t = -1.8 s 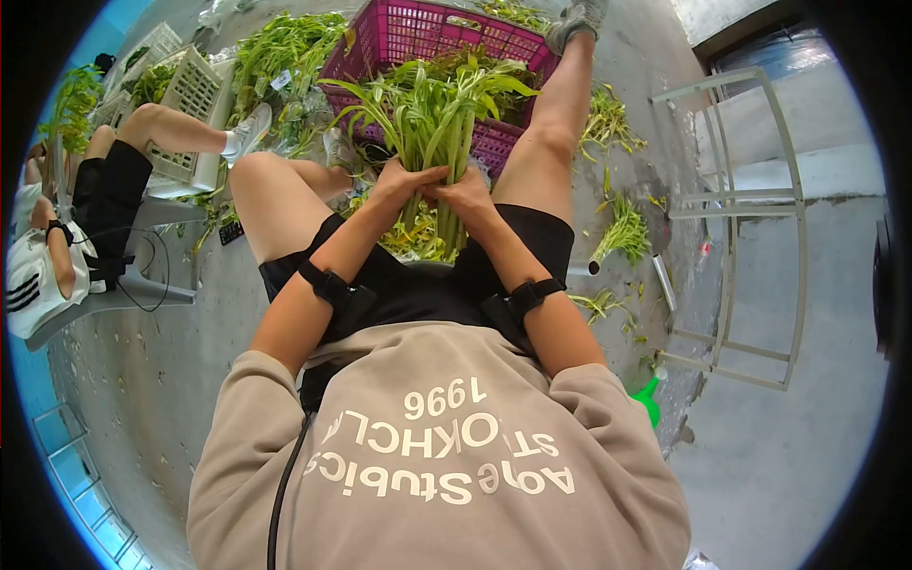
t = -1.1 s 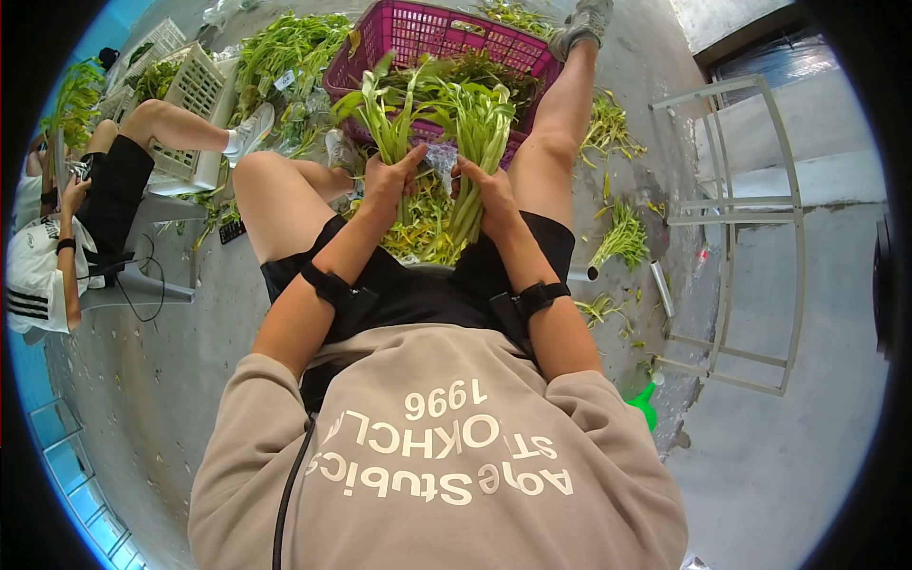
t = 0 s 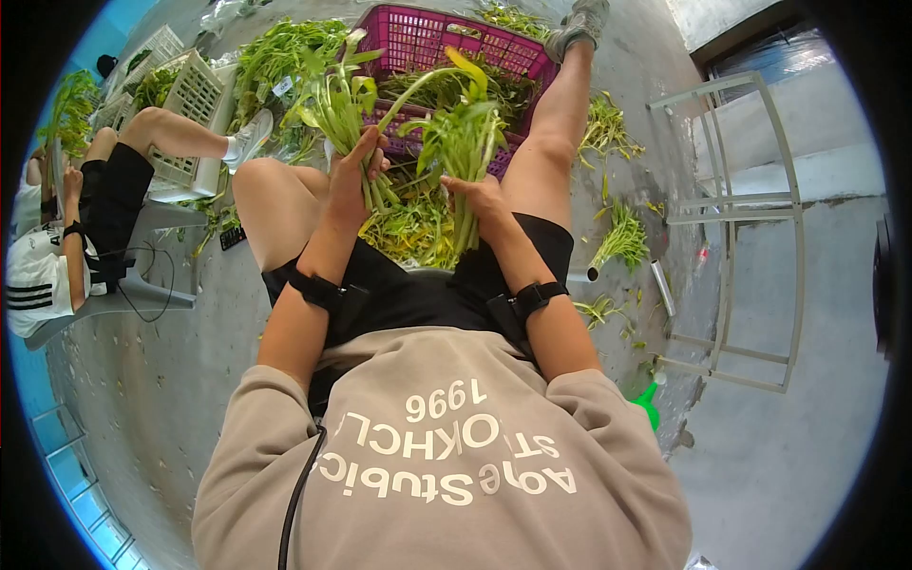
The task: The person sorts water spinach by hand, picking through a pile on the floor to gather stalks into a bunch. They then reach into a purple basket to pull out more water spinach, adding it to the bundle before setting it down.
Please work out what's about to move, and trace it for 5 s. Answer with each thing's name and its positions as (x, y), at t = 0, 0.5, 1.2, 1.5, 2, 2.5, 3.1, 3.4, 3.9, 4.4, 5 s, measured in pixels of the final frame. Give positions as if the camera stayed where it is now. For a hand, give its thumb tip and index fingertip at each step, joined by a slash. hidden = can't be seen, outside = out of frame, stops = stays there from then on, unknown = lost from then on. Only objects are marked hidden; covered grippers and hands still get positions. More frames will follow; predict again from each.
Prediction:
bunch of water spinach: (343, 125) (308, 136) (409, 140) (419, 144) (412, 143) (424, 150) (406, 132) (403, 143) (411, 138) (406, 138) (450, 154)
bunch of water spinach: (467, 157) (500, 153) (500, 155) (504, 153) (503, 153) (494, 156) (505, 147) (518, 141) (459, 158) (476, 152) (500, 143)
left hand: (369, 130)/(375, 132) (331, 125)/(340, 126) (436, 170)/(436, 167) (438, 176)/(442, 173) (436, 174)/(440, 172) (433, 178)/(440, 175) (424, 173)/(421, 175) (424, 175)/(425, 172) (443, 170)/(442, 169) (435, 161)/(433, 166) (464, 206)/(462, 194)
right hand: (443, 178)/(450, 181) (483, 156)/(481, 156) (477, 155)/(476, 155) (486, 152)/(483, 153) (480, 155)/(477, 153) (478, 157)/(474, 149) (478, 155)/(485, 142) (497, 150)/(499, 141) (434, 184)/(435, 176) (455, 169)/(454, 168) (474, 162)/(469, 147)

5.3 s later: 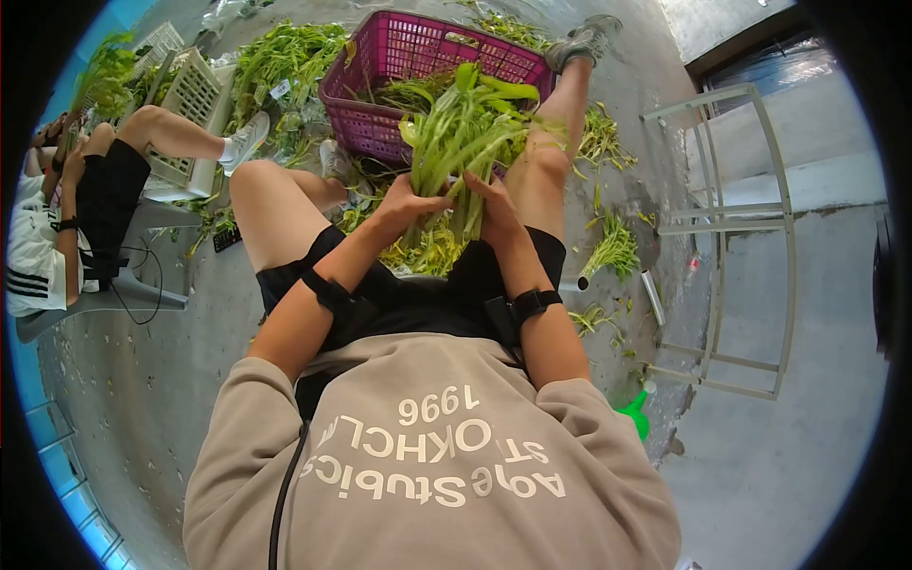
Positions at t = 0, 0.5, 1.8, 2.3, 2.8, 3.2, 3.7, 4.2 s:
bunch of water spinach: (435, 157) (378, 129) (418, 150) (435, 159) (419, 152) (404, 161) (406, 140) (413, 147)
bunch of water spinach: (480, 164) (472, 174) (507, 161) (515, 160) (510, 161) (515, 161) (478, 162) (473, 164)
left hand: (451, 199)/(447, 186) (412, 156)/(407, 146) (442, 185)/(438, 187) (455, 198)/(455, 191) (442, 185)/(443, 182) (423, 182)/(426, 186) (432, 171)/(431, 167) (437, 170)/(434, 173)
right hand: (468, 173)/(460, 160) (450, 197)/(450, 196) (487, 168)/(481, 168) (484, 168)/(482, 164) (482, 169)/(476, 165) (484, 171)/(487, 161) (448, 191)/(450, 184) (450, 187)/(451, 182)

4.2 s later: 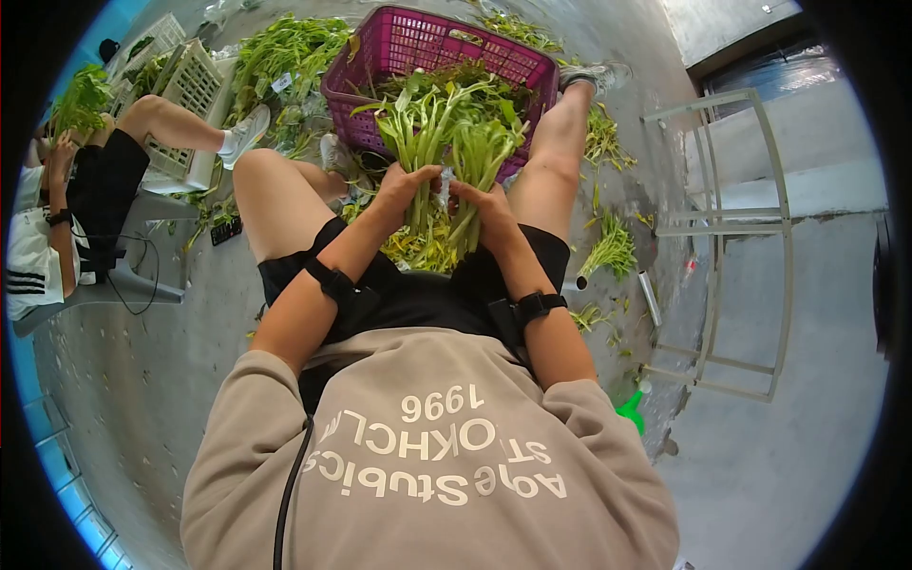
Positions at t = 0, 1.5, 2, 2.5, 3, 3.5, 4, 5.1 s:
bunch of water spinach: (418, 142) (402, 121) (410, 134) (367, 123) (417, 144) (419, 147) (427, 147) (421, 158)
bunch of water spinach: (477, 161) (465, 159) (496, 162) (514, 158) (513, 154) (512, 155) (498, 158) (487, 162)
left hand: (442, 166)/(438, 169) (437, 157)/(434, 154) (439, 166)/(432, 165) (404, 143)/(401, 145) (445, 175)/(438, 175) (441, 184)/(439, 179) (445, 180)/(445, 177) (434, 178)/(436, 182)
right hand: (454, 183)/(454, 178) (433, 201)/(435, 184) (467, 173)/(465, 169) (493, 161)/(485, 158) (487, 161)/(487, 159) (482, 163)/(488, 159) (468, 169)/(467, 163) (458, 172)/(459, 167)

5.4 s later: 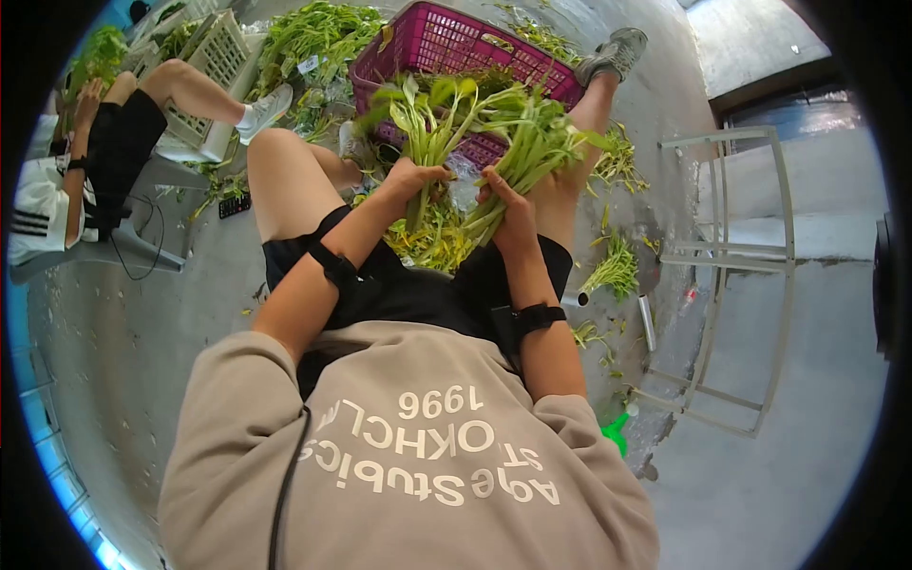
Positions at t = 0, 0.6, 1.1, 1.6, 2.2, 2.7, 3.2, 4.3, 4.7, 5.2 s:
bunch of water spinach: (429, 138) (426, 139) (422, 136) (422, 133) (425, 135) (426, 131) (312, 59) (133, 173) (185, 221) (427, 136)
bunch of water spinach: (524, 157) (482, 158) (476, 163) (481, 161) (481, 162) (491, 161) (505, 162) (504, 165) (504, 161) (491, 160)
left hand: (446, 173)/(446, 175) (451, 160)/(451, 163) (447, 158)/(450, 148) (446, 157)/(446, 151) (447, 161)/(450, 153) (446, 154)/(452, 150) (266, 155)/(301, 79) outside (114, 403)/(154, 381) (452, 162)/(449, 164)
right hand: (492, 171)/(494, 165) (454, 188)/(455, 179) (445, 197)/(447, 187) (451, 190)/(453, 187) (448, 192)/(453, 185) (455, 187)/(458, 179) (472, 175)/(477, 170) (474, 175)/(475, 170) (475, 171)/(475, 170) (466, 175)/(466, 186)

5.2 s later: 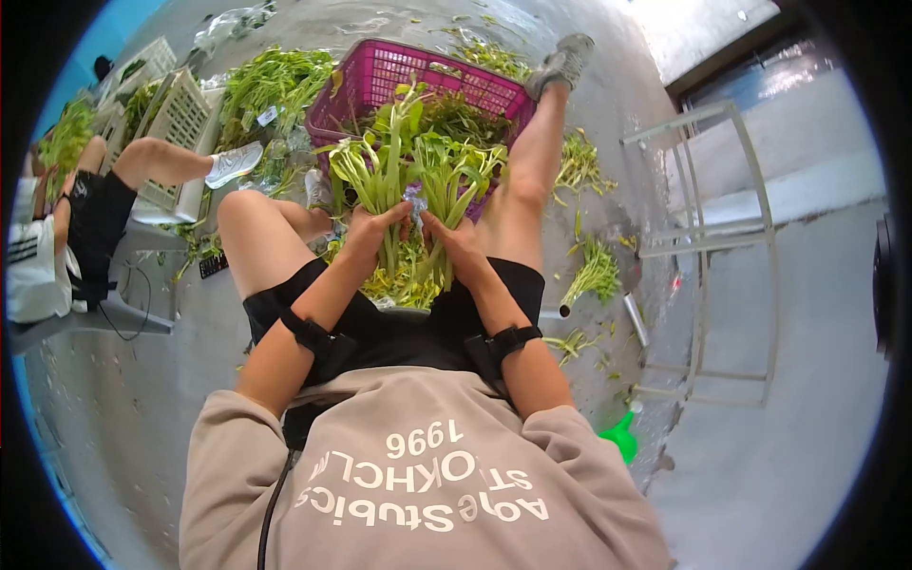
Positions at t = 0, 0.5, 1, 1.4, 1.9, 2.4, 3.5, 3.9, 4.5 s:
bunch of water spinach: (380, 182) (376, 179) (390, 178) (383, 179) (379, 176) (370, 169) (389, 171) (415, 188) (416, 189)
bunch of water spinach: (446, 195) (429, 190) (424, 191) (418, 195) (428, 201) (431, 197) (449, 198) (501, 189) (476, 188)
left hand: (409, 205)/(406, 207) (417, 211)/(411, 201) (426, 227)/(418, 205) (415, 218)/(412, 204) (409, 213)/(408, 202) (403, 205)/(402, 197) (417, 205)/(415, 196) (435, 230)/(435, 219) (431, 230)/(429, 222)
right hand: (424, 214)/(426, 225) (399, 242)/(402, 223) (398, 245)/(405, 212) (397, 241)/(400, 212) (414, 221)/(413, 225) (418, 217)/(419, 224) (431, 214)/(429, 208) (483, 193)/(480, 188) (452, 206)/(452, 197)

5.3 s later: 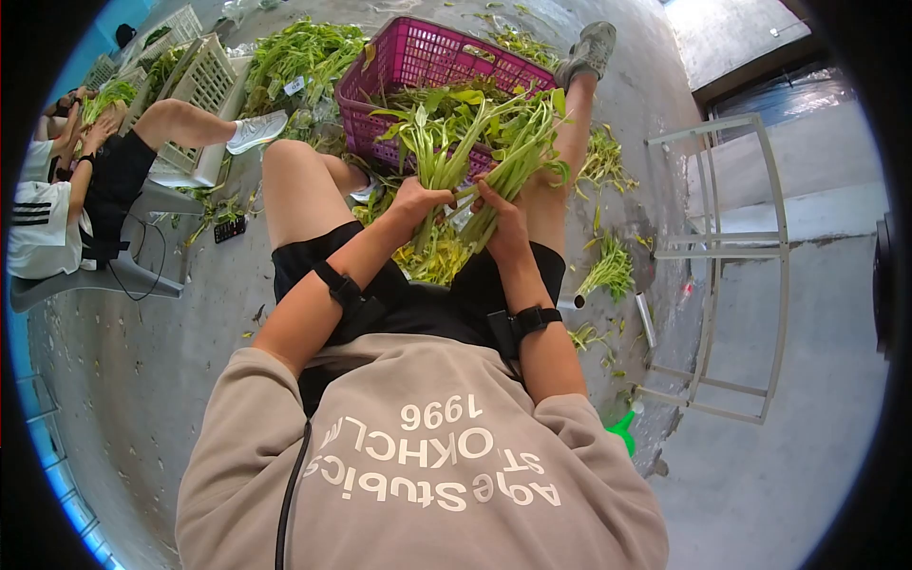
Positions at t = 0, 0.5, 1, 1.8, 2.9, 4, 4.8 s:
bunch of water spinach: (439, 161) (413, 169) (422, 144) (437, 155) (435, 158) (429, 154) (438, 158)
bunch of water spinach: (516, 167) (539, 162) (474, 170) (522, 174) (524, 167) (482, 168) (502, 170)
left hand: (454, 198)/(454, 197) (430, 187)/(433, 191) (447, 177)/(446, 176) (458, 197)/(453, 185) (449, 200)/(452, 195) (455, 188)/(453, 181) (458, 201)/(456, 186)
right hand: (483, 183)/(488, 175) (506, 177)/(515, 163) (452, 203)/(453, 186) (498, 179)/(501, 167) (495, 181)/(500, 174) (450, 198)/(456, 189) (477, 183)/(478, 176)

